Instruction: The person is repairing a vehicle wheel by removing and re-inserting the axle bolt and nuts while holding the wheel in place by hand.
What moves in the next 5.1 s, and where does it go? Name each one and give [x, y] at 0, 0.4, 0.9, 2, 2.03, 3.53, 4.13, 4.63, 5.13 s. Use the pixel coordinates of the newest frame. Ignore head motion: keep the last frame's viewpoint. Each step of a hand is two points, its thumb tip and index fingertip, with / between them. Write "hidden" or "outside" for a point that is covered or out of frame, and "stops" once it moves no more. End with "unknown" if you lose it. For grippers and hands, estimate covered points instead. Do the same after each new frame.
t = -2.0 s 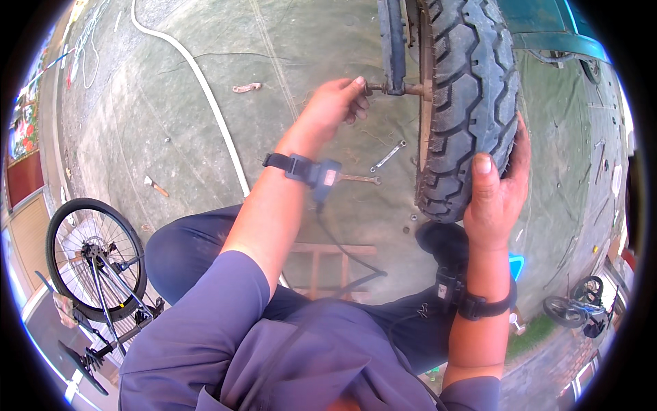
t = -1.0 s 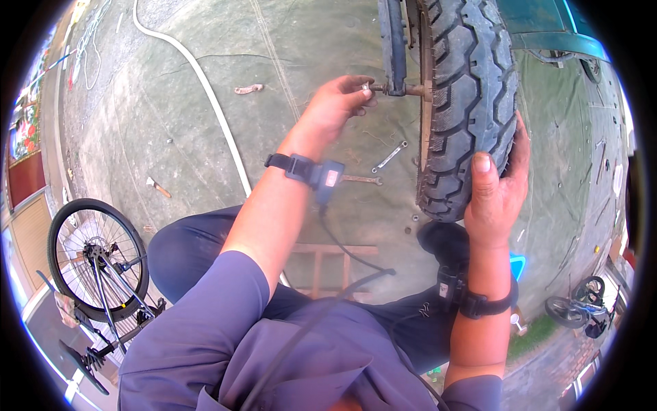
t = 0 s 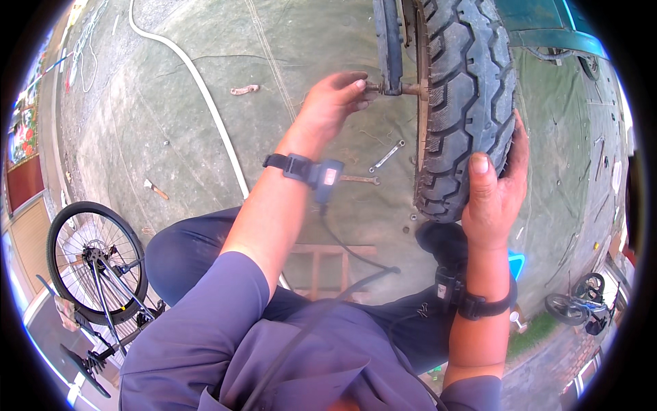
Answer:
left hand: [363, 82]/[368, 79] [367, 85]/[368, 80] [364, 86]/[367, 78] [363, 79]/[367, 85] [363, 80]/[367, 84] [364, 85]/[367, 83] [363, 83]/[367, 92] [363, 76]/[366, 96] [364, 87]/[368, 82]

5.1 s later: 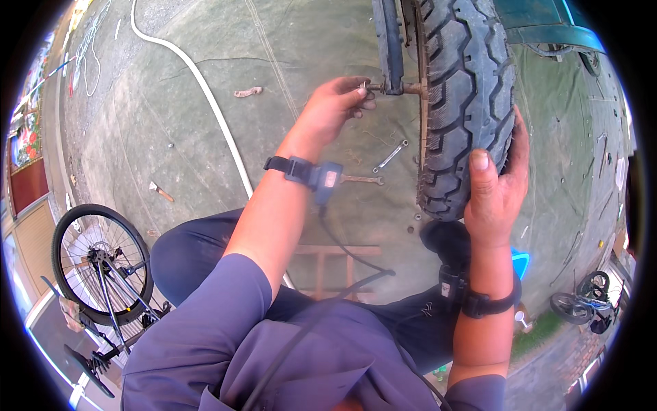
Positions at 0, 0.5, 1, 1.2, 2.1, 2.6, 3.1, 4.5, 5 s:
left hand: [366, 88]/[370, 83] [360, 81]/[366, 95] [362, 83]/[366, 92] [365, 84]/[369, 86] [364, 77]/[366, 95] [366, 75]/[368, 98] [367, 81]/[370, 88] stops

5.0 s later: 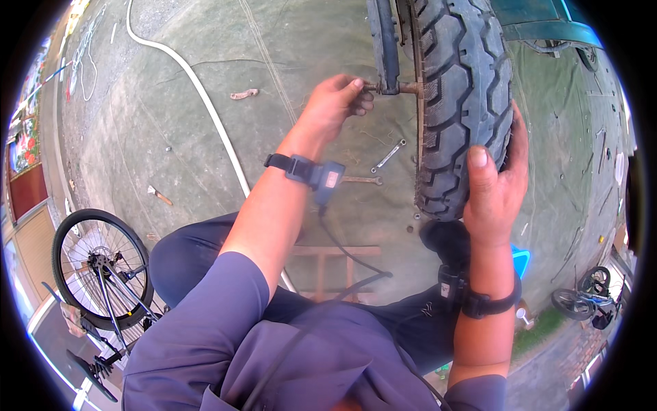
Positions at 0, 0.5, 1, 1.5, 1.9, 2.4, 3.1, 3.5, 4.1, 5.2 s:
metal axle nut: [362, 87] [365, 88] [366, 87] [371, 89] [368, 89] [363, 89] [348, 90] [359, 88] stops
left hand: [362, 79]/[369, 87] [362, 77]/[372, 100] [364, 78]/[371, 99] [365, 84]/[375, 87] [360, 82]/[375, 84] [360, 76]/[372, 91] [344, 78]/[357, 92] [358, 75]/[370, 96] stops
right hand: [471, 145]/[505, 99] [491, 67]/[500, 59] [486, 85]/[503, 69] [488, 88]/[503, 69] [487, 94]/[502, 71] [483, 95]/[500, 72] stops

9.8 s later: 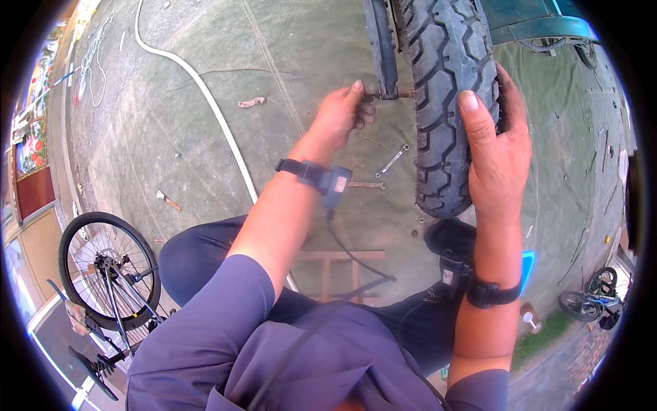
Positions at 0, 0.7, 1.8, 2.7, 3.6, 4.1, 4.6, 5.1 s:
left hand: [360, 84]/[370, 98] [357, 87]/[365, 94] [358, 82]/[366, 101] [359, 87]/[365, 94] [358, 84]/[364, 97] [359, 93]/[362, 86] [354, 84]/[362, 96] [359, 85]/[368, 99]

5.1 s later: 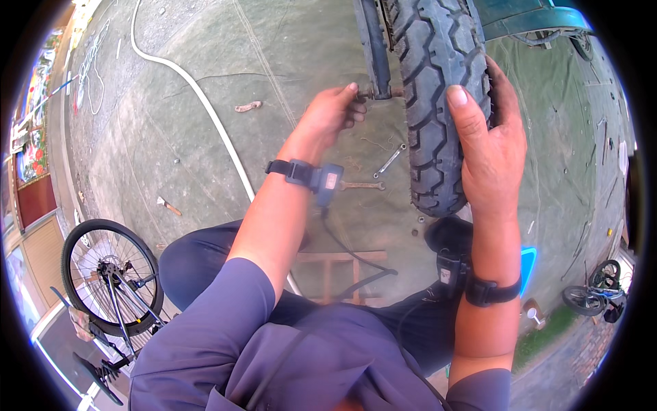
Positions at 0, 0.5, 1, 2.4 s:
right hand: [451, 87]/[476, 59] [453, 88]/[476, 61] [444, 97]/[479, 64] [498, 84]/[491, 95]

